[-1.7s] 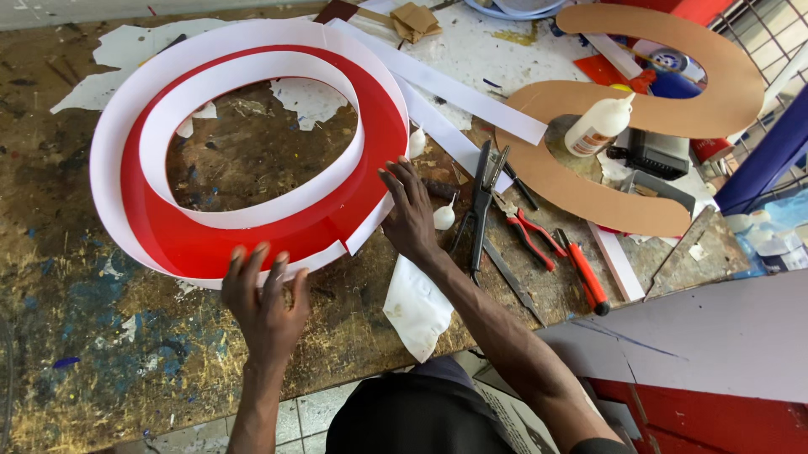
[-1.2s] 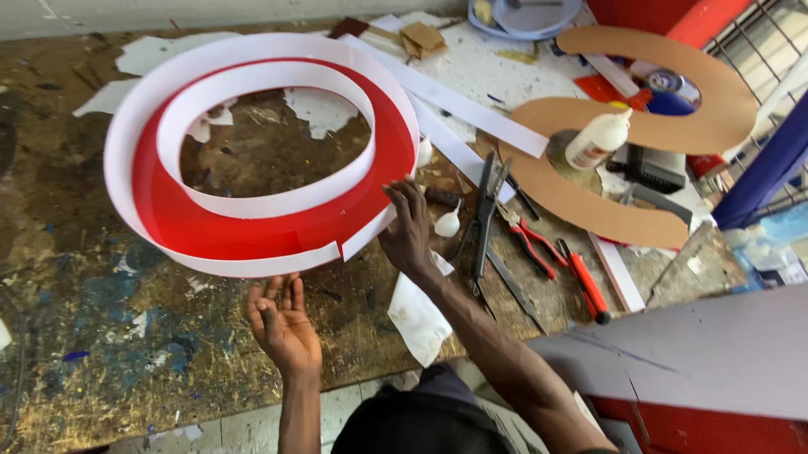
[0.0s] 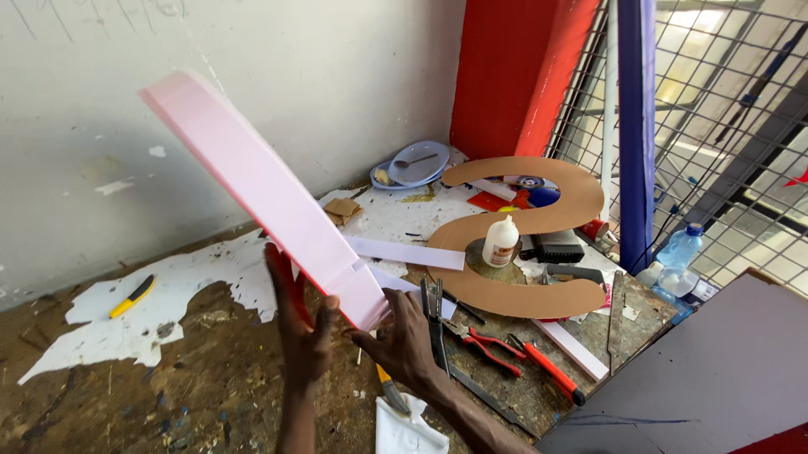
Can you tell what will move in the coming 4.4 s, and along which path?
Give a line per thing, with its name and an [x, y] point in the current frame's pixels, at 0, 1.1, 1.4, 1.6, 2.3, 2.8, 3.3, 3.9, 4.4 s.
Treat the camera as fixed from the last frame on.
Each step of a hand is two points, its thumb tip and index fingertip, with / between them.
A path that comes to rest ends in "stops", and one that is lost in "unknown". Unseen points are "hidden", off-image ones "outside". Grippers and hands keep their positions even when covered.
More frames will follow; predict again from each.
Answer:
red and white O-shaped channel letter: [263, 202] [322, 176] [326, 200] [332, 205] [299, 182] [321, 165] [357, 150] [386, 148] [394, 151]
flat metal file: [485, 396] [485, 396] [485, 396] [476, 365] [466, 284] [405, 205] [368, 109] [416, 79] [443, 69]
left hand: [344, 312]/[279, 257] [364, 239]/[300, 198] [365, 236]/[295, 203] [370, 235]/[297, 203] [314, 218]/[251, 170] [285, 163]/[225, 130] [307, 138]/[296, 85] [363, 112]/[366, 79] [374, 108]/[378, 80]
right hand: [353, 340]/[380, 298] [450, 324]/[449, 323] [473, 392]/[476, 390] [471, 364]/[480, 375] [465, 298]/[459, 265] [416, 250]/[405, 204] [374, 134]/[354, 117] [415, 127]/[405, 108] [427, 115]/[415, 98]

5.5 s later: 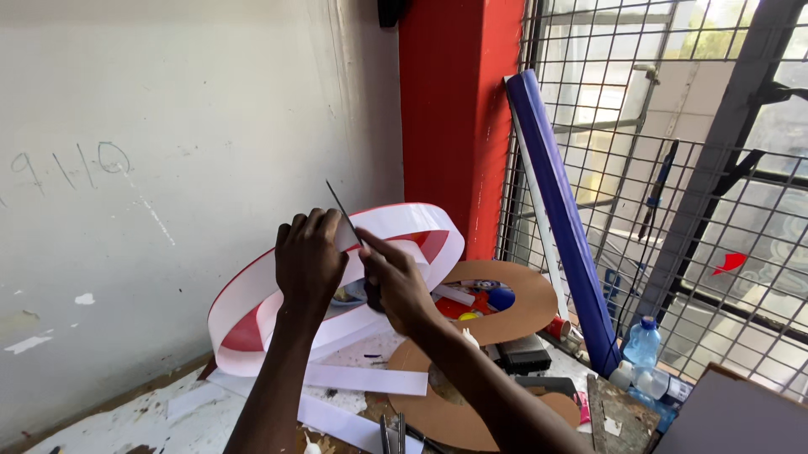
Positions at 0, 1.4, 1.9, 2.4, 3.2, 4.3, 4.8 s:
flat metal file: [352, 230] [350, 236] [360, 234] [354, 241] [350, 250] [338, 235] [329, 235]
left hand: [333, 250]/[336, 220] [333, 250]/[333, 225] [337, 244]/[342, 222] [335, 257]/[334, 226] [325, 254]/[328, 224] [322, 263]/[323, 234] [312, 266]/[314, 237]
right hand: [365, 253]/[362, 234] [364, 270]/[360, 246] [368, 263]/[365, 239] [363, 269]/[359, 245] [356, 271]/[353, 247] [354, 284]/[350, 260] [341, 289]/[338, 262]

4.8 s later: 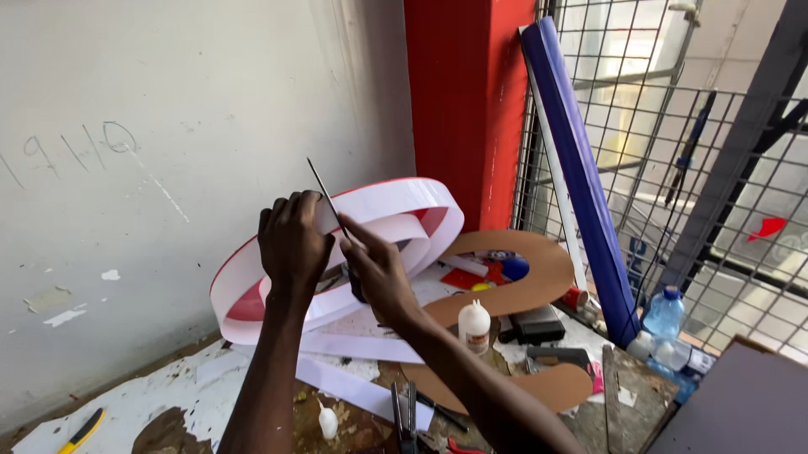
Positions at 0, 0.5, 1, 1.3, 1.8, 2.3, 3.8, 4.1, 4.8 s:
flat metal file: [333, 212] [330, 211] [320, 200] [325, 213] [311, 208] [309, 213] [336, 222] [331, 219] [328, 232]
right hand: [346, 266]/[343, 239] [344, 263]/[338, 237] [333, 250]/[328, 224] [340, 258]/[337, 231] [326, 261]/[321, 230] [325, 266]/[322, 237] [348, 255]/[345, 228] [345, 259]/[342, 232] [342, 274]/[340, 245]

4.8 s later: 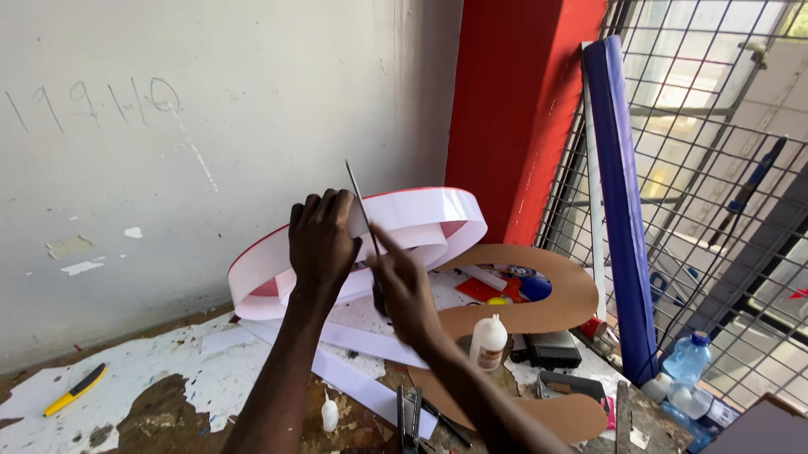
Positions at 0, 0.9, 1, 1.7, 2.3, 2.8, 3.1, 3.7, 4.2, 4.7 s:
red and white O-shaped channel letter: [357, 252] [356, 257] [356, 252] [348, 250] [357, 248] [357, 263] [350, 273] stops
flat metal file: [366, 218] [365, 220] [373, 235] [405, 306] [438, 391] [436, 399] stops
left hand: [346, 239]/[349, 212] [354, 243]/[356, 215] [351, 240]/[354, 207] [327, 245]/[332, 214] [339, 237]/[342, 209] [354, 292]/[355, 244] [321, 282]/[329, 283] [329, 254]/[317, 255] [330, 257]/[310, 257] [343, 255]/[312, 260]
right hand: [370, 263]/[369, 233] [374, 266]/[375, 235] [374, 267]/[374, 238] [413, 353]/[412, 317] [427, 365]/[427, 353] [388, 235]/[372, 234] [366, 252]/[357, 252] [360, 263]/[353, 259] [354, 266]/[354, 259] [365, 266]/[365, 257]

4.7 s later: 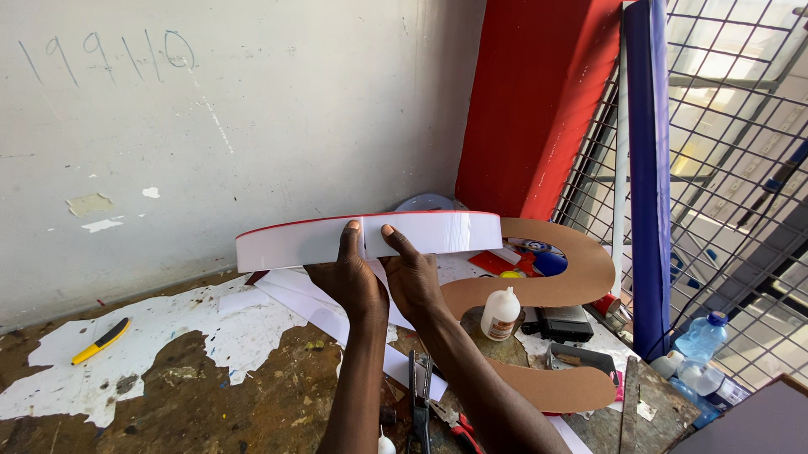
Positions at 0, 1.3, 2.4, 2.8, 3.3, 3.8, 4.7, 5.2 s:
red and white O-shaped channel letter: [369, 240] [372, 245] [377, 249] [376, 233] [387, 232] [385, 231] [397, 228] [395, 231]
flat metal file: [445, 366] [445, 366] [445, 366] [445, 366] [447, 357] [473, 317] [453, 205] [449, 209]
left hand: [358, 221]/[326, 224] [358, 233]/[328, 237] [379, 233]/[365, 232] [371, 215]/[361, 213] [377, 218]/[371, 211] [376, 216]/[356, 212] [426, 212]/[428, 215] [420, 217]/[428, 219]
right hand: [379, 232]/[380, 223] [400, 246]/[402, 238] [421, 254]/[407, 252] [456, 381]/[459, 390] [456, 389]/[454, 378] [471, 360]/[466, 355] [451, 254]/[448, 224] [446, 262]/[441, 231]

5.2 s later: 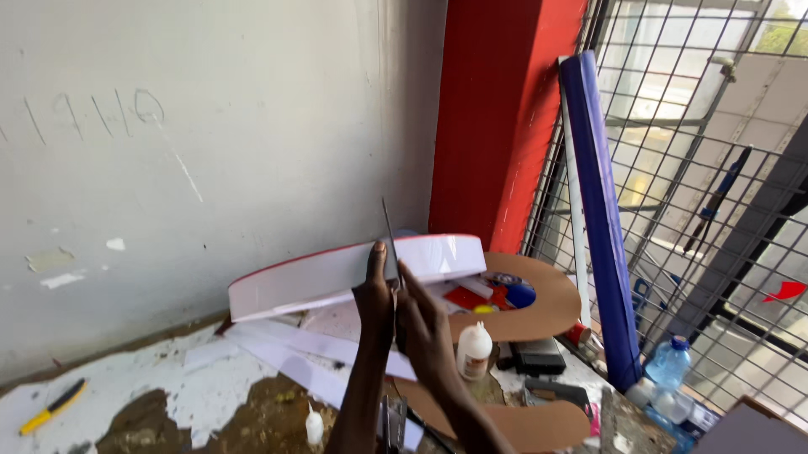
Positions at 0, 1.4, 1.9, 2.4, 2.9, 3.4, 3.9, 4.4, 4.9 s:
flat metal file: [394, 252] [394, 250] [397, 263] [395, 270] [395, 271] [391, 261] [404, 264] [404, 253] [404, 237]
right hand: [405, 301]/[401, 271] [406, 306]/[401, 274] [404, 311]/[398, 279] [407, 317]/[401, 284] [402, 314]/[399, 277] [399, 304]/[397, 268] [414, 312]/[407, 279] [414, 318]/[411, 285] [411, 309]/[407, 275]

